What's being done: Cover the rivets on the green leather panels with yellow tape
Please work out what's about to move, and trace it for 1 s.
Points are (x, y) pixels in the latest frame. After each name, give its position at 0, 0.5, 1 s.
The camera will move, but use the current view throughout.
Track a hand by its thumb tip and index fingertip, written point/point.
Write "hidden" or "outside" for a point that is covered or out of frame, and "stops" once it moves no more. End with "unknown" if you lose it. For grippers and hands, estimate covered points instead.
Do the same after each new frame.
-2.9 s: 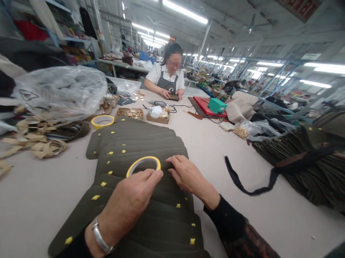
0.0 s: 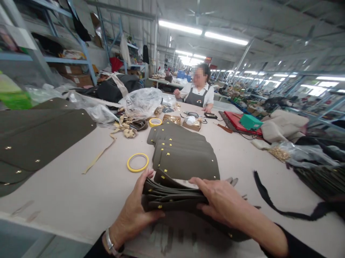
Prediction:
stack of green leather panels: (186, 202) (192, 199) (203, 197)
left hand: (163, 206)/(147, 166) (168, 211)/(151, 170) (181, 201)/(196, 177)
right hand: (202, 202)/(190, 183) (204, 207)/(196, 183) (198, 206)/(201, 190)

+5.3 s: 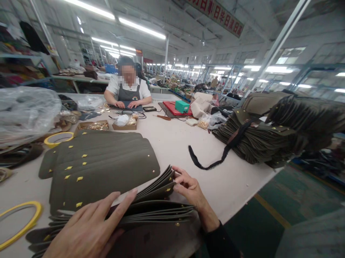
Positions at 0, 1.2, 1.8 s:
stack of green leather panels: (129, 222) (137, 214) (144, 217)
left hand: (115, 221)/(135, 196) (140, 228)/(134, 228) (116, 222)/(125, 203)
right hand: (175, 188)/(174, 187) (174, 186)/(176, 186) (175, 203)/(180, 200)

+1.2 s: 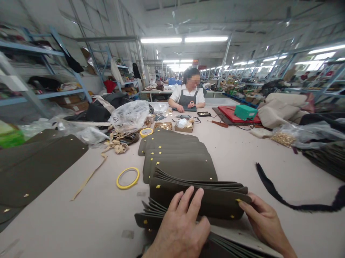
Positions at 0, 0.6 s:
stack of green leather panels: (199, 211) (208, 219)
left hand: (207, 227)/(202, 224) (183, 208)/(191, 196)
right hand: (240, 204)/(242, 206) (246, 226)/(252, 227)

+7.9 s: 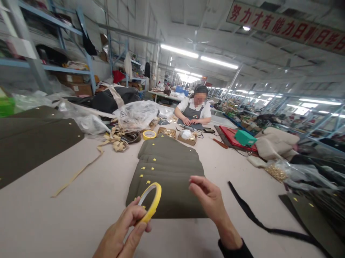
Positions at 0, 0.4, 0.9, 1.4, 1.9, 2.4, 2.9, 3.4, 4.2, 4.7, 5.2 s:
yellow tape roll: (148, 204) (160, 233) (167, 242) (178, 217) (186, 197) (182, 198) (181, 198) (181, 196) (185, 208) (186, 205) (180, 202)
green leather panel: (172, 199) (172, 199) (172, 199) (172, 199) (172, 199) (172, 199) (172, 199) (162, 201) (164, 204) stops
left hand: (145, 228)/(148, 232) (166, 250)/(166, 256) (179, 257)/outside (192, 230)/(196, 232) (198, 213)/(198, 218) (190, 217)/(191, 220) (189, 219)/(191, 219) (188, 214)/(192, 216) (195, 225)/(201, 217) (198, 219)/(199, 227) (188, 219)/(191, 222)
right hand: (193, 185)/(191, 179) (183, 246)/(172, 237) (186, 253)/(179, 254) (204, 235)/(198, 238) (210, 205)/(210, 211) (208, 209)/(206, 212) (212, 204)/(212, 200) (206, 206)/(203, 207) (203, 226)/(198, 229) (202, 220)/(201, 224) (207, 203)/(206, 209)

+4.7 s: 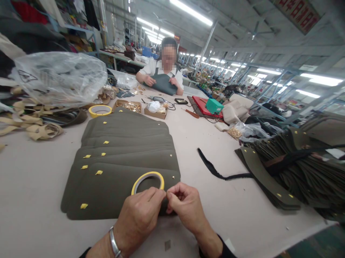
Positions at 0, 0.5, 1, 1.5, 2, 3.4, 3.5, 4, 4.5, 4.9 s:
yellow tape roll: (148, 187) (145, 182) (145, 182) (144, 179) (124, 206) (146, 180) (146, 180) (141, 176) (132, 178) (139, 190)
green leather panel: (123, 191) (123, 191) (123, 191) (127, 191) (114, 224) stops
green leather panel: hidden hidden hidden hidden (123, 172) (123, 172) (123, 172) (123, 172) (120, 175) (121, 180)
left hand: (161, 198)/(163, 204) (154, 196)/(157, 199) (154, 198)/(158, 198) (150, 193)/(154, 196) (137, 224)/(147, 216) (155, 194)/(158, 195) (155, 195)/(159, 195) (151, 189)/(156, 187) (147, 182)/(151, 181) (153, 197)/(160, 179)
right hand: (167, 196)/(166, 200) (174, 176)/(175, 181) (175, 176)/(175, 170) (173, 177)/(170, 179) (171, 200)/(166, 200) (176, 174)/(176, 178) (175, 174)/(174, 179) (178, 174)/(175, 174) (175, 176)/(173, 179) (171, 192)/(165, 190)

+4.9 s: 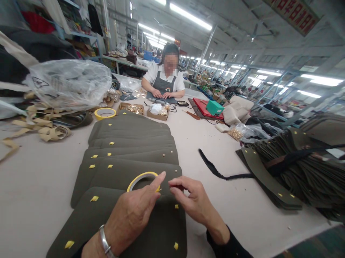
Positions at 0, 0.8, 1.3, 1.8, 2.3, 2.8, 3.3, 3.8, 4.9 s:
yellow tape roll: (144, 187) (154, 181) (152, 180) (150, 180) (145, 186) (149, 189) (143, 192) (139, 184) (131, 168)
green leather panel: (127, 180) (127, 180) (127, 180) (127, 180) (125, 183) (121, 187) stops
green leather panel: hidden hidden hidden hidden (132, 163) (132, 163) (132, 163) (132, 163) (131, 171)
left hand: (157, 194)/(163, 177) (165, 192)/(168, 198) (161, 195)/(163, 197) (158, 194)/(162, 195) (158, 192)/(161, 192) (160, 195)/(167, 177) (154, 200)/(160, 198) (150, 197)/(153, 200) (142, 178)/(146, 177)
right hand: (174, 190)/(168, 188) (173, 182)/(173, 186) (177, 172)/(175, 176) (179, 172)/(176, 173) (176, 177)/(175, 179) (170, 193)/(164, 190) (166, 199)/(159, 203) (170, 174)/(169, 177) (166, 174)/(164, 176)

